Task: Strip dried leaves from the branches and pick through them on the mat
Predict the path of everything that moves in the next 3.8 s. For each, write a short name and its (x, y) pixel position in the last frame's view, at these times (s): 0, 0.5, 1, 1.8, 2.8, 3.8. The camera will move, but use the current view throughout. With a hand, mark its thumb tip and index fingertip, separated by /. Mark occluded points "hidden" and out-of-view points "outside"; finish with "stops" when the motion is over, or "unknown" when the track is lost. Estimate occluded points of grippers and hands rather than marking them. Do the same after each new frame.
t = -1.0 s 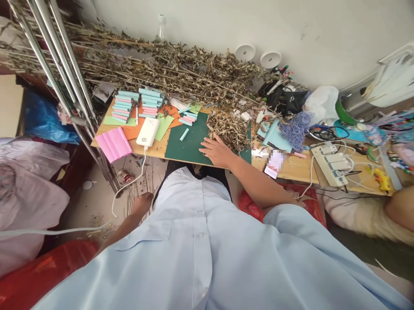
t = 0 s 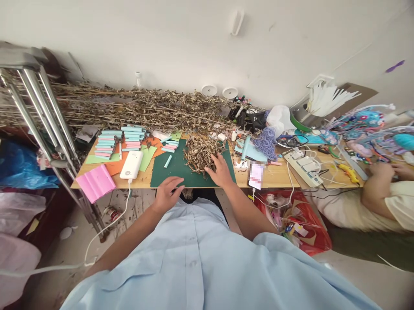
dried leafy branch: hidden hidden hidden hidden (164, 129) (197, 122)
left hand: (182, 187)/(184, 181) (203, 173)/(199, 151) (198, 177)/(197, 158) (197, 169)/(192, 172) (153, 132)/(151, 131) (163, 116)/(167, 121)
right hand: (208, 167)/(212, 155) (215, 146)/(215, 147) (216, 135)/(213, 133) (204, 140)/(205, 144) (196, 125)/(199, 130) (238, 130)/(238, 121)

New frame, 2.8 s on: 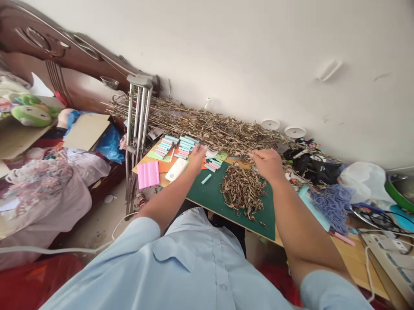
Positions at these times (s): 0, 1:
dried leafy branch: (217, 148) (255, 154)
left hand: (207, 147)/(204, 145) (225, 140)/(226, 145)
right hand: (250, 154)/(251, 159) (302, 177)/(306, 166)

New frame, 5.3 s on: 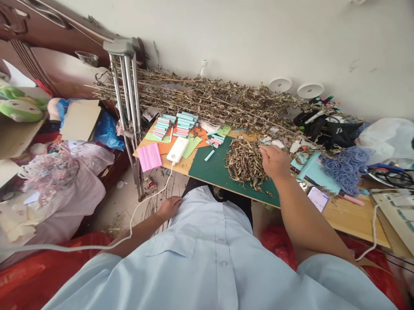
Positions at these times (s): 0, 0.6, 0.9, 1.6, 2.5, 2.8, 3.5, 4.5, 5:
left hand: (185, 197)/(185, 196) (198, 138)/(200, 136) unknown
right hand: (262, 150)/(258, 147) (257, 157)/(256, 150) (261, 159)/(261, 153) (258, 166)/(258, 160) (258, 172)/(265, 161) (258, 179)/(263, 169) (257, 131)/(252, 128) (263, 118)/(262, 117) (232, 124)/(228, 125)

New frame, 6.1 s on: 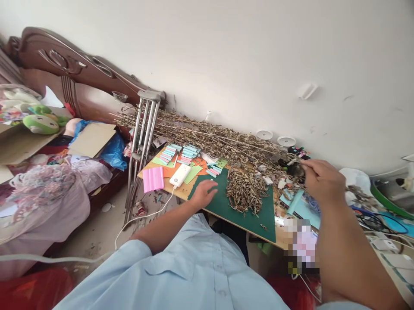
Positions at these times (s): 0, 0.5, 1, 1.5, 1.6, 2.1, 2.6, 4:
dried leafy branch: (230, 141) (271, 172) (293, 177) (314, 163) (321, 165) (296, 158) (289, 151) (267, 151)
left hand: (216, 189)/(217, 184) (191, 150)/(187, 140) (192, 177)/(187, 181) (216, 209)/(213, 216) (221, 210)/(219, 216) (218, 214)/(215, 221) (212, 210)/(211, 215) (210, 208)/(210, 213)
right hand: (305, 167)/(298, 162) (378, 221)/(370, 212) (404, 194)/outside (223, 215)/(222, 199) (224, 211)/(224, 192) (225, 206)/(224, 209) (249, 190)/(247, 186) (217, 203)/(216, 203)

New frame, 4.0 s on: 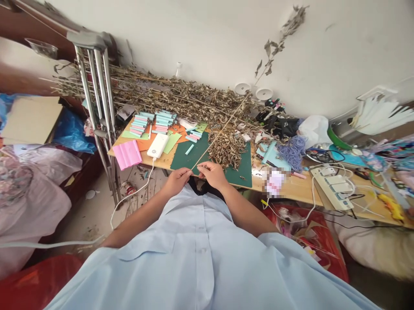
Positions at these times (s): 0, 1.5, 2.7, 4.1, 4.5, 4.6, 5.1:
dried leafy branch: (242, 103) (225, 131) (209, 154) hidden hidden hidden hidden
left hand: (192, 172)/(192, 177) (187, 178)/(187, 183) (179, 187)/(177, 193) unknown
right hand: (198, 167)/(198, 167) (219, 142)/(216, 146) (205, 152)/(205, 158) (241, 143)/(240, 136) (213, 171)/(209, 167) (214, 170)/(209, 169) (226, 163)/(219, 162)

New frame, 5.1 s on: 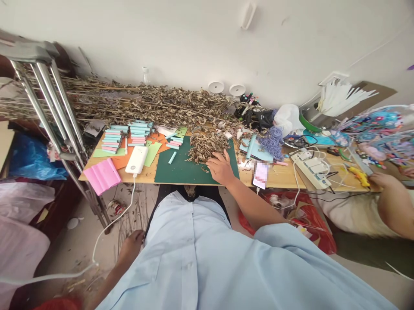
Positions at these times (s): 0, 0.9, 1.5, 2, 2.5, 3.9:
left hand: (146, 229)/(148, 234) (180, 182)/(181, 181) (184, 176)/(185, 176) (200, 178)/(207, 182) unknown
right hand: (211, 166)/(205, 166) (220, 176)/(220, 167) (219, 178)/(221, 171) (211, 179)/(209, 169) (194, 196)/(186, 184) (226, 115)/(225, 117)

